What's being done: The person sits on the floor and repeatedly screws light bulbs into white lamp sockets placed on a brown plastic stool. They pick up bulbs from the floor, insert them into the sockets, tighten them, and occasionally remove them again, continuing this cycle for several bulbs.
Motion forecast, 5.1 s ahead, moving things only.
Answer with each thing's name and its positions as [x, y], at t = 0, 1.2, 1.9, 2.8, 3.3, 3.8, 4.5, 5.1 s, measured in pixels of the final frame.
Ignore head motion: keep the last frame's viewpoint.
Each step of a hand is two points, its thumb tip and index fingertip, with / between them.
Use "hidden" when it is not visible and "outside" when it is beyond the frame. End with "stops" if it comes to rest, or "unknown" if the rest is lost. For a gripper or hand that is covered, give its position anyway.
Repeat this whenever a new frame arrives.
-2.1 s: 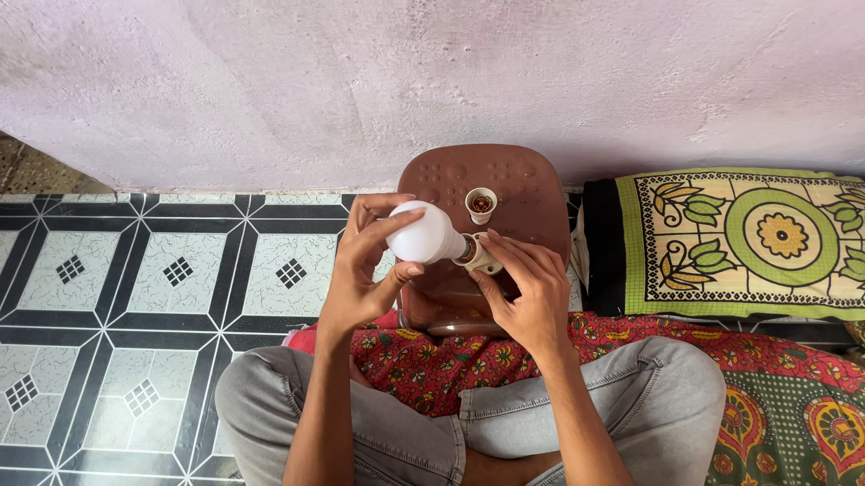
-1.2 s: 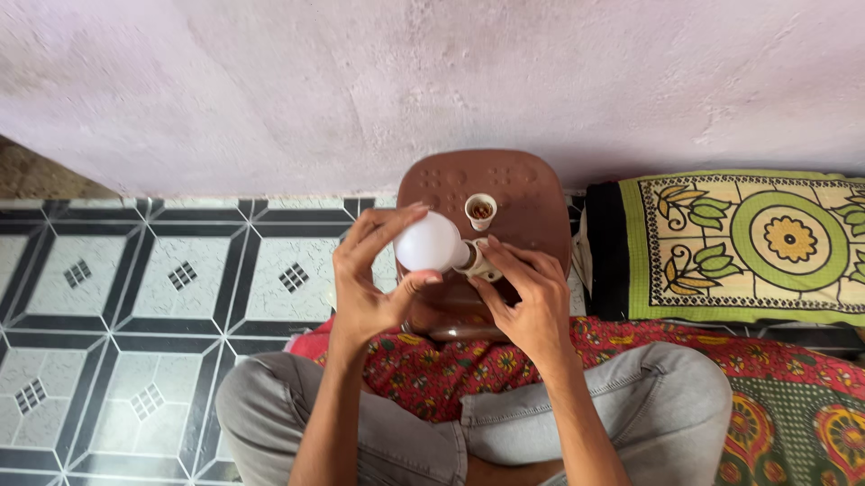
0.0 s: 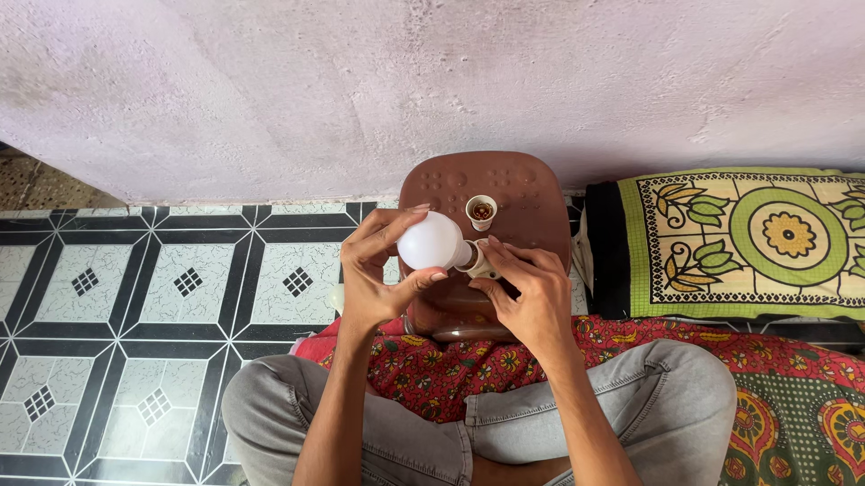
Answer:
large white LED bulb: [434, 243] [426, 251] [429, 277] [538, 254] [528, 259] [597, 266] [593, 288] [547, 311]
angled white socket with round base: [482, 259] [486, 263] [483, 271] [489, 252] [489, 262] [498, 259] [513, 265] [532, 261]
left hand: [446, 275]/[425, 213] [456, 303]/[437, 200] [469, 297]/[477, 250] [507, 269]/[489, 246] [500, 280]/[489, 256] [506, 273]/[489, 250] [511, 277]/[500, 247] [531, 278]/[515, 251]
right hand: [473, 282]/[485, 246] [474, 284]/[486, 244] [477, 287]/[489, 250] [590, 269]/[595, 219] [553, 291]/[577, 218] [624, 299]/[664, 233] [578, 299]/[614, 295] [645, 277]/[659, 264]

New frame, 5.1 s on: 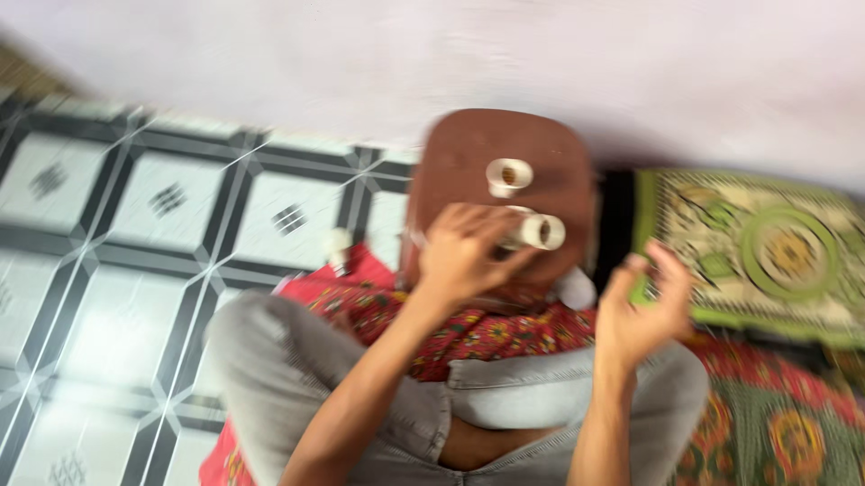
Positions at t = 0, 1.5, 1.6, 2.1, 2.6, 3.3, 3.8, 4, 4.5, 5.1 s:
small cream bulb: [338, 248] [436, 241] [555, 244] [552, 237] [547, 230] [544, 229] [556, 238] [555, 234] [546, 230] [544, 228]
angled white socket with round base: [535, 231] [513, 215] [496, 222] stops
left hand: [531, 248]/[519, 219] [503, 240]/[493, 208] [502, 245]/[492, 210] [501, 241]/[489, 209] stops
right hand: [639, 259]/[656, 247] [444, 261]/[471, 201] [553, 272]/[583, 219] [546, 259]/[582, 217] [538, 251]/[575, 201] [527, 250]/[580, 205] [533, 250]/[586, 204] [536, 248]/[583, 205] [524, 248]/[568, 197] [524, 254]/[558, 197]

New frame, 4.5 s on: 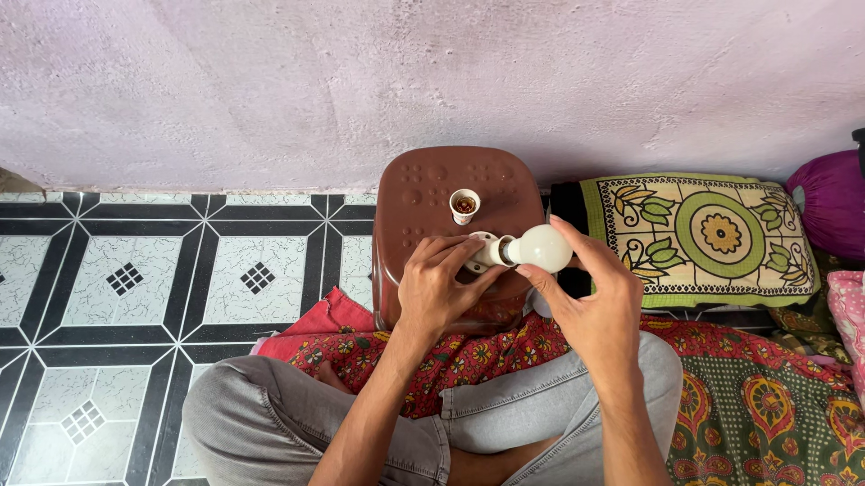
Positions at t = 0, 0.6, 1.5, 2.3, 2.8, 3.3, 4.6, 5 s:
small cream bulb: [539, 250] [537, 248] [535, 247] [534, 247] [536, 246] [534, 246] [576, 227] [534, 195]
left hand: [501, 270]/[479, 241] [499, 268]/[477, 240] [493, 270]/[475, 239] [495, 275]/[477, 238] [494, 287]/[478, 236] [488, 269]/[479, 240] [490, 270]/[480, 244] [463, 232]/[440, 179]
right hand: [522, 269]/[556, 217] [522, 274]/[546, 219] [520, 269]/[551, 220] [516, 272]/[567, 206] [533, 274]/[582, 205] [533, 266]/[558, 220] [599, 246]/[607, 213] [542, 203]/[572, 158]

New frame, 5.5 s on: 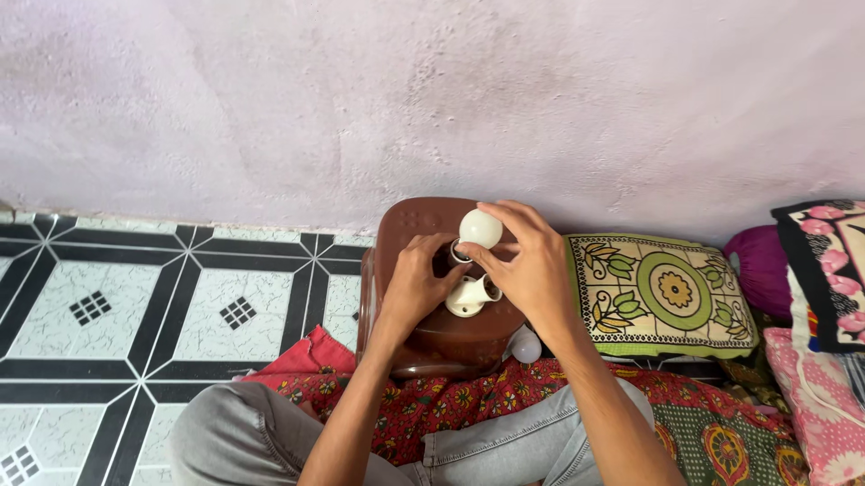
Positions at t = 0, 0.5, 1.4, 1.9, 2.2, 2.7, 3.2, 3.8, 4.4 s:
small cream bulb: [478, 231] [478, 230] [480, 234] [493, 231] [497, 235] [499, 237] [493, 239] [509, 232] [600, 321]
left hand: [467, 268]/[456, 237] [463, 269]/[455, 240] [464, 271]/[456, 238] [467, 271]/[461, 240] [467, 270]/[461, 242] [471, 271]/[463, 237] [468, 270]/[463, 235] [468, 273]/[462, 229] [575, 390]/[582, 365]
right hand: [462, 245]/[481, 204] [478, 247]/[469, 205] [460, 257]/[479, 201] [477, 256]/[494, 206] [488, 257]/[513, 205] [498, 260]/[524, 212] [487, 257]/[497, 214] [506, 248]/[519, 207] [600, 319]/[614, 312]

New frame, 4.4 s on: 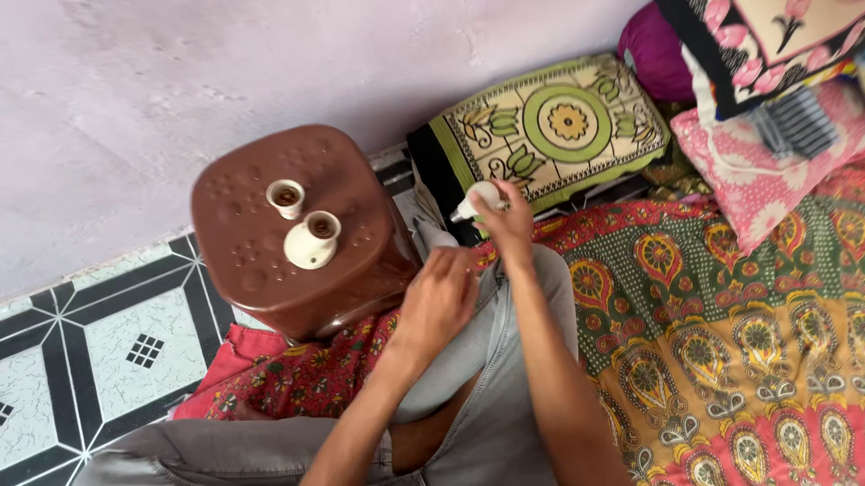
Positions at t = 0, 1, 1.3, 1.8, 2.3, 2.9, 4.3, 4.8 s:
large white LED bulb: [438, 239] [462, 215] [456, 226] [395, 229] [320, 173] [255, 170] [266, 168] [287, 163]
small cream bulb: [480, 200] hidden hidden hidden [427, 268] stops
left hand: [467, 284]/[462, 258] [471, 254]/[463, 205] [471, 271]/[472, 228] [404, 291]/[401, 258] [267, 236]/[235, 180] [275, 226]/[249, 192] stops
right hand: [474, 200]/[490, 184] [459, 256]/[455, 232] [438, 256]/[438, 232] [422, 262]/[406, 226] [313, 188]/[321, 124] [260, 193]/[224, 128] [246, 203]/[226, 119] [274, 202]/[273, 107]

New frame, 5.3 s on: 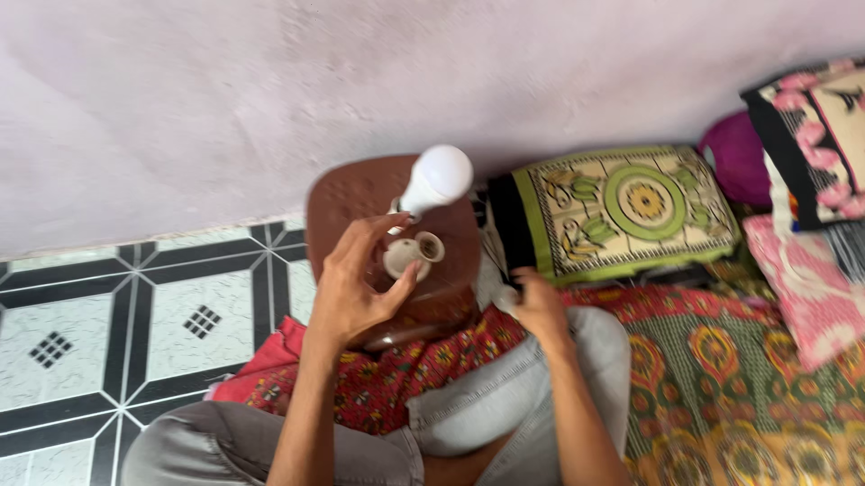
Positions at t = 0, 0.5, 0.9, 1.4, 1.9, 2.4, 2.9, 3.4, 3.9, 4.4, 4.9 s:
small cream bulb: [506, 297] [501, 295] [509, 262] [476, 249] [458, 248] [451, 242] stops
left hand: [414, 269]/[400, 222] [433, 271]/[410, 241] [430, 278]/[409, 245] [428, 279]/[408, 245] [429, 280]/[405, 245] [428, 280]/[406, 244] [427, 281]/[410, 243] [424, 282]/[408, 242] [427, 283]/[405, 240] [427, 285]/[407, 243] [420, 280]/[406, 243]
right hand: [516, 298]/[516, 271] [502, 310]/[501, 281] [509, 277]/[543, 243] [477, 269]/[505, 229] [463, 269]/[481, 225] [465, 264]/[459, 232] [473, 257]/[452, 230] [444, 266]/[452, 221] [460, 275]/[486, 223] [478, 273]/[503, 223] [443, 255]/[454, 213]

